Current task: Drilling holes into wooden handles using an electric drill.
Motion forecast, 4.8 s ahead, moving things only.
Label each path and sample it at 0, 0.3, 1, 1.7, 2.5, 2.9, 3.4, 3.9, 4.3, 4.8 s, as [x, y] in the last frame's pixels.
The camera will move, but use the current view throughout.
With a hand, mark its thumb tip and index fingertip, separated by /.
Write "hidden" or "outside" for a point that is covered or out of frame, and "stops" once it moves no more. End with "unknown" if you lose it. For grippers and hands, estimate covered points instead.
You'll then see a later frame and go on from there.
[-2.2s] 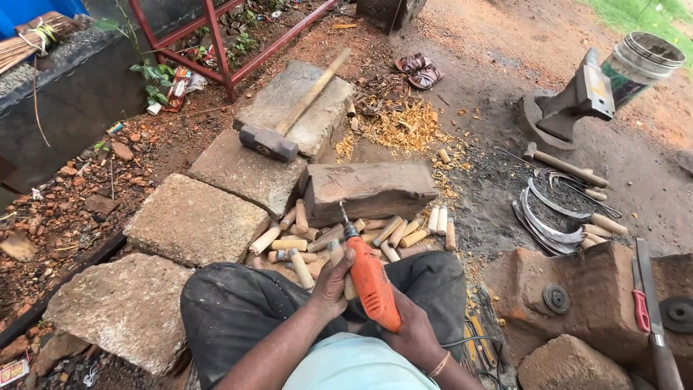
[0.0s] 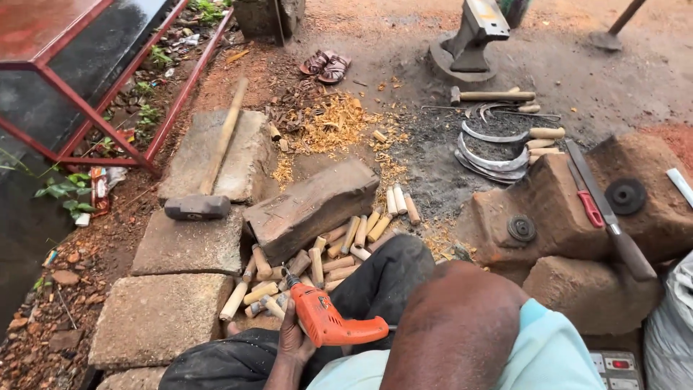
orange electric drill: [323, 316] [326, 315] [328, 312] [401, 253] [346, 292] [342, 286] [335, 290] [333, 290] [331, 292] [327, 296]
wooden handle with metal ferrule: hidden hidden [301, 317] [278, 286] [219, 278] stops
left hand: [292, 302]/[311, 292] [292, 300]/[311, 292] [293, 301]/[315, 287] [285, 269]/[280, 270] [193, 277]/[206, 266] [193, 274]/[207, 262] [188, 281]/[202, 269] [193, 282]/[204, 270] stops

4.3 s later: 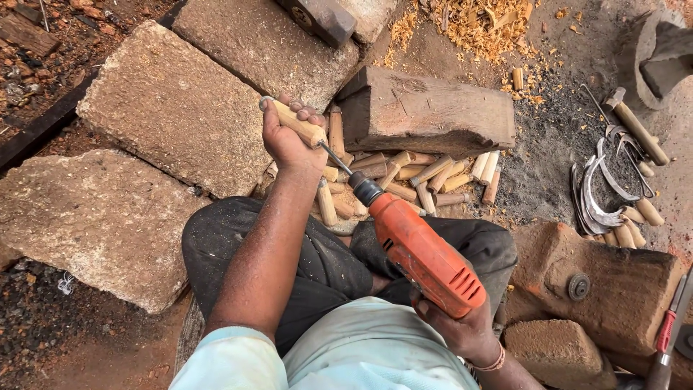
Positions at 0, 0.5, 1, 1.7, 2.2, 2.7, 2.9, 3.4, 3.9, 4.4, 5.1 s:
orange electric drill: [424, 249] [419, 250] [409, 255] [395, 262] [393, 262] [394, 262] [394, 262] [408, 251] [395, 257] [391, 257] [407, 245]
wooden handle with metal ferrule: [295, 122] [295, 122] [298, 121] [304, 122] [305, 125] [316, 125] [317, 126] [319, 121] [311, 123] [312, 123] [323, 117]
left hand: [262, 100]/[284, 99] [265, 102]/[286, 98] [274, 96]/[292, 98] [289, 93]/[302, 101] [295, 96]/[304, 103] [306, 96]/[317, 103] [309, 99]/[319, 104] [311, 98]/[318, 100] [305, 100]/[312, 105] [306, 99]/[314, 106] [318, 94]/[322, 100]
right hand: [423, 306]/[422, 274] [417, 305]/[429, 257] [414, 307]/[433, 251] [409, 310]/[423, 256] [406, 309]/[421, 254] [402, 304]/[423, 252] [399, 302]/[423, 254] [415, 302]/[434, 246] [409, 309]/[423, 249] [403, 306]/[419, 249] [413, 299]/[429, 240]

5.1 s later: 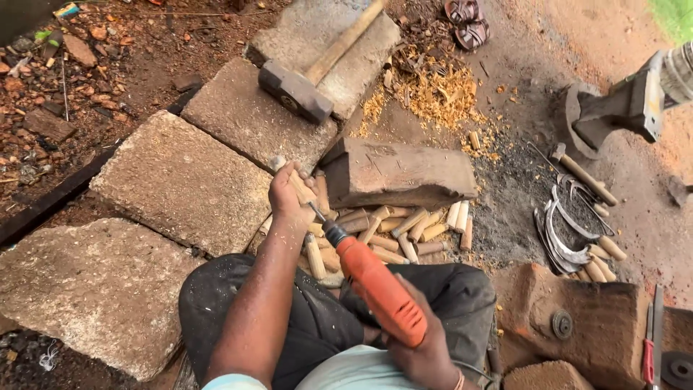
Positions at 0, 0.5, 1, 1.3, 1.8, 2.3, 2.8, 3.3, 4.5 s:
orange electric drill: [378, 287] [371, 293] [374, 292] [370, 297] [381, 292] [375, 299] [380, 291] [385, 286] [389, 279]
left hand: [290, 161]/[293, 166] [296, 168]/[299, 176] [295, 169]/[296, 174] [306, 175]/[308, 178] [295, 170]/[300, 173] [310, 173]/[307, 175] [308, 174]/[308, 176] [294, 168]/[293, 172] [278, 162]/[280, 167]
right hand: [388, 338]/[396, 280] [381, 337]/[392, 281] [385, 333]/[394, 280] [382, 328]/[395, 280] [393, 343]/[399, 284] [384, 341]/[397, 287] [386, 333]/[394, 280] [388, 340]/[394, 292] [394, 334]/[391, 307]

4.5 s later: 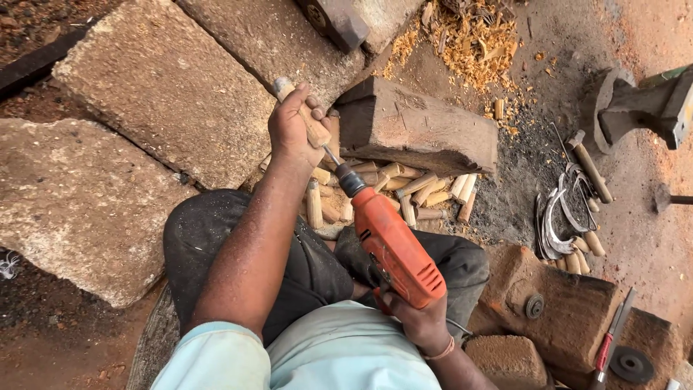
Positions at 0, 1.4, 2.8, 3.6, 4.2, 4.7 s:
orange electric drill: [394, 244] [395, 233] [382, 237] [403, 223] [395, 233] [371, 246]
wooden handle with metal ferrule: [302, 113] [304, 112] [309, 113] [310, 105] [308, 106] [316, 116]
left hand: [302, 83]/[302, 91] [304, 84]/[304, 92] [317, 90]/[313, 93] [309, 82]/[314, 86] [300, 74]/[309, 83] [320, 94]/[323, 109]
right hand: [387, 299]/[390, 273] [390, 289]/[391, 265] [378, 288]/[396, 242] [398, 281]/[397, 245] [386, 287]/[390, 256] [371, 283]/[396, 243]

